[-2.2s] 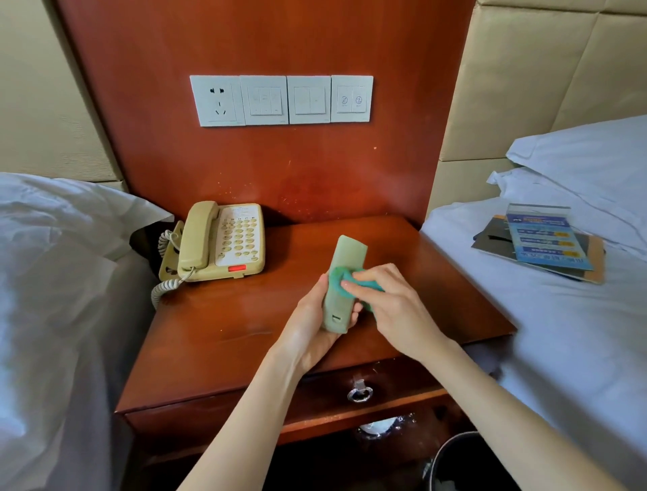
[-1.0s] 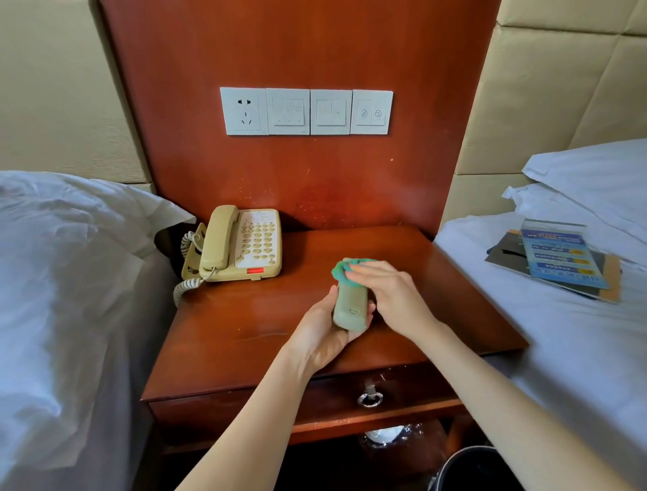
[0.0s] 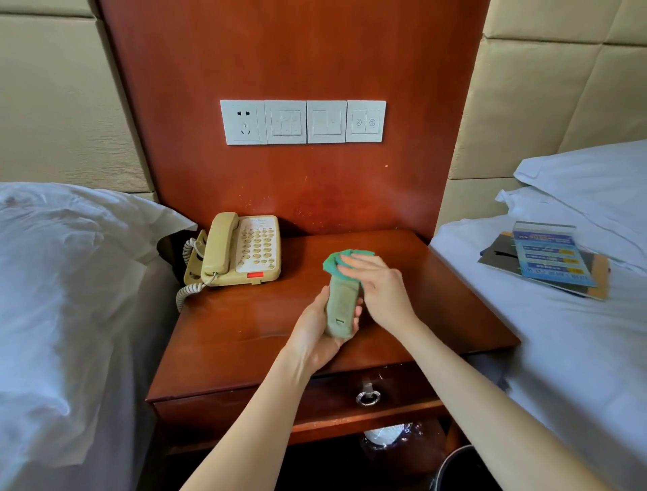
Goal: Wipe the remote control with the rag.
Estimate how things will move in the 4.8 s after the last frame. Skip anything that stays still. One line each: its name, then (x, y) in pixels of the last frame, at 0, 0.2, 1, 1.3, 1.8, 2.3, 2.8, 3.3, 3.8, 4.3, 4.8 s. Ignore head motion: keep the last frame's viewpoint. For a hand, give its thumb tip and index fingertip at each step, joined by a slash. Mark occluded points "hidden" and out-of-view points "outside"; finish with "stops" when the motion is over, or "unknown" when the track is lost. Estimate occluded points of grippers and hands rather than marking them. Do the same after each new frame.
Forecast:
beige remote control: (344, 297) (335, 290) (352, 294) (357, 301) (363, 305) (349, 295) (344, 289) (331, 289) (323, 278) (314, 284) (292, 283)
green rag: (346, 262) (334, 302) (364, 276) (371, 282) (375, 282) (358, 300) (350, 318) (349, 312) (324, 299) (351, 279) (318, 307)
left hand: (328, 288)/(352, 289) (319, 288)/(348, 288) (342, 286)/(363, 283) (345, 289)/(366, 290) (353, 289)/(373, 300) (335, 286)/(348, 290) (329, 276)/(339, 280) (343, 281)/(327, 285) (308, 280)/(335, 275) (298, 284)/(321, 275) (282, 279)/(313, 272)
right hand: (362, 280)/(340, 267) (341, 323)/(322, 318) (364, 271)/(371, 245) (365, 277)/(365, 268) (355, 244)/(371, 264) (363, 277)/(350, 274) (337, 312)/(347, 276) (347, 287)/(340, 281) (321, 293)/(336, 256) (366, 253)/(358, 244) (308, 302)/(311, 274)

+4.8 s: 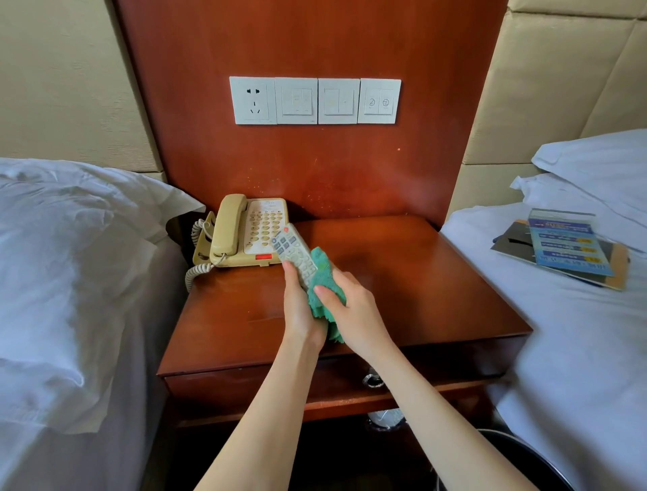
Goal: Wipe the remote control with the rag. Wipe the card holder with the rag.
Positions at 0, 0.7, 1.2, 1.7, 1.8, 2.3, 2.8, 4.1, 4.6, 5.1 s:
beige remote control: (301, 265) (316, 266) (321, 269) (329, 272) (344, 276) (355, 275) (353, 260) (302, 238) (300, 243) (300, 243)
green rag: (327, 290) (369, 296) (372, 307) (379, 272) (374, 253) (382, 281) (385, 290) (401, 278) (407, 281) (423, 282)
left hand: (291, 261)/(322, 255) (329, 267)/(334, 259) (333, 267)/(334, 258) (334, 264)/(341, 256) (345, 265)/(355, 260) (351, 259)/(341, 275) (348, 235)/(347, 237) (304, 257)/(310, 234) (366, 254)/(369, 256) (486, 234)/(501, 239)
right hand: (317, 285)/(320, 257) (365, 270)/(359, 261) (367, 276)/(359, 270) (369, 240)/(368, 248) (368, 223)/(362, 228) (370, 265)/(354, 257) (370, 258)/(359, 269) (394, 259)/(394, 268) (424, 258)/(418, 251) (573, 248)/(567, 237)

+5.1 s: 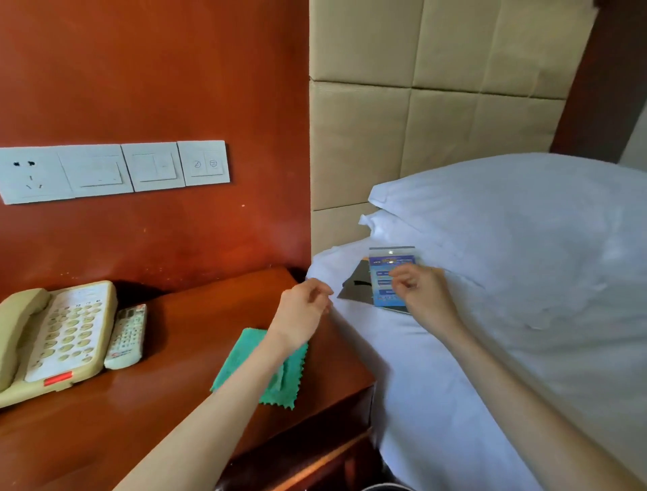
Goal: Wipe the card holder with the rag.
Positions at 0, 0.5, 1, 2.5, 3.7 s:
green rag: (261, 368) (261, 368) (261, 368) (217, 307) (247, 320)
acrylic card holder with blue printed card: (391, 277) (399, 277) (381, 254) (206, 343) (204, 329)
left hand: (318, 292)/(333, 294) (374, 288)/(386, 287) (362, 279)/(356, 263) (199, 384)/(185, 340) (194, 379)/(172, 337)
right hand: (395, 287)/(387, 279) (426, 301)/(420, 279) (410, 284)/(413, 253) (237, 330)/(195, 310) (219, 327)/(207, 313)

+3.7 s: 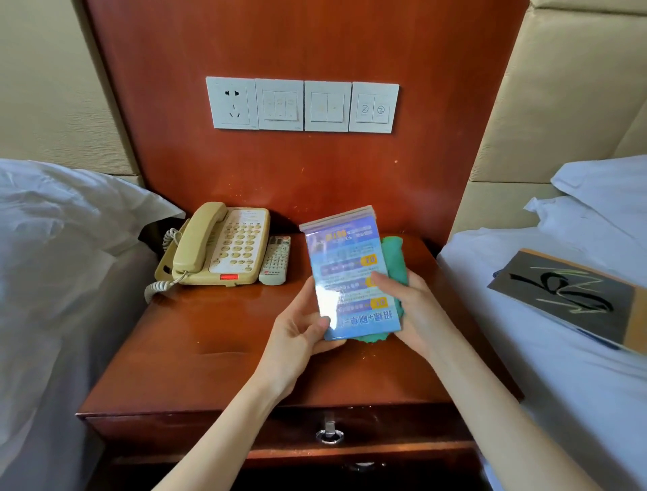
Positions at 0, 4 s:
green rag: (392, 280) (365, 376)
acrylic card holder with blue printed card: (351, 275) (294, 308)
left hand: (330, 318)/(318, 274) (249, 274)/(280, 279)
right hand: (368, 279)/(356, 262) (371, 409)/(355, 381)

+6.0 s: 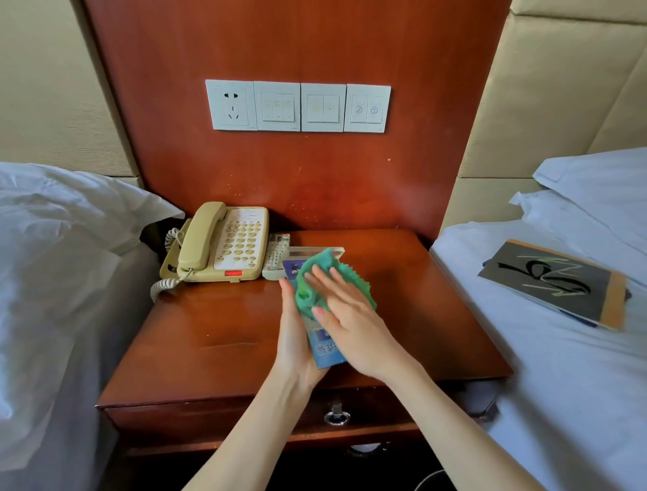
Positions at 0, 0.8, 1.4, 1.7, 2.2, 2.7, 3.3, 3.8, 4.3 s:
green rag: (332, 282) (387, 266) (343, 264) (366, 273) (390, 267) (391, 246) (369, 259) (387, 280) (396, 275)
acrylic card holder with blue printed card: (320, 294) (358, 324) (361, 327) (348, 326) (340, 321) (347, 330) (355, 334) (338, 317) (341, 313)
right hand: (311, 303)/(304, 268) (391, 249)/(374, 247) (337, 269)/(323, 253) (353, 274)/(351, 270) (390, 249)/(384, 248) (387, 240)/(384, 251) (350, 257)/(358, 277) (360, 254)/(356, 268) (383, 254)/(374, 240)

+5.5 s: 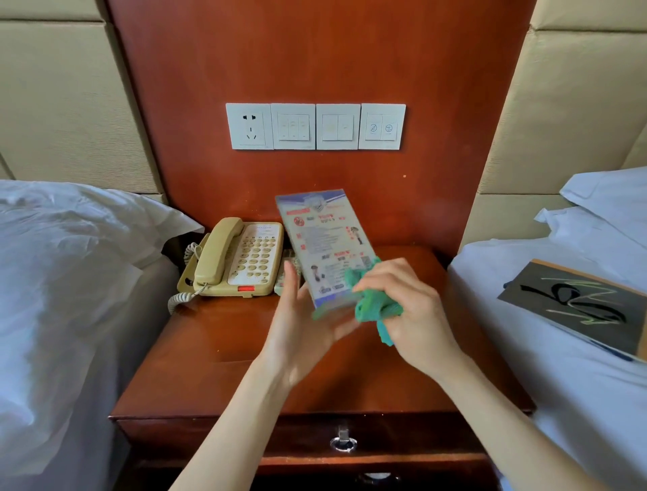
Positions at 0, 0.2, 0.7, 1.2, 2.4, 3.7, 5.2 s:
green rag: (374, 301) (363, 322) (347, 338) (384, 283) (394, 314) (403, 319) (373, 303)
acrylic card holder with blue printed card: (328, 251) (315, 269) (316, 269) (344, 288) (352, 290) (335, 273) (318, 220)
left hand: (296, 259)/(339, 261) (298, 266)/(326, 258) (303, 273)/(333, 271) (320, 278)/(351, 280) (321, 285)/(342, 282) (328, 239)/(325, 230) (304, 212)/(310, 206)
right hand: (381, 308)/(356, 290) (360, 327)/(336, 307) (345, 346)/(320, 325) (372, 264)/(370, 238) (365, 306)/(345, 293) (383, 311)/(393, 298) (366, 305)/(371, 287)

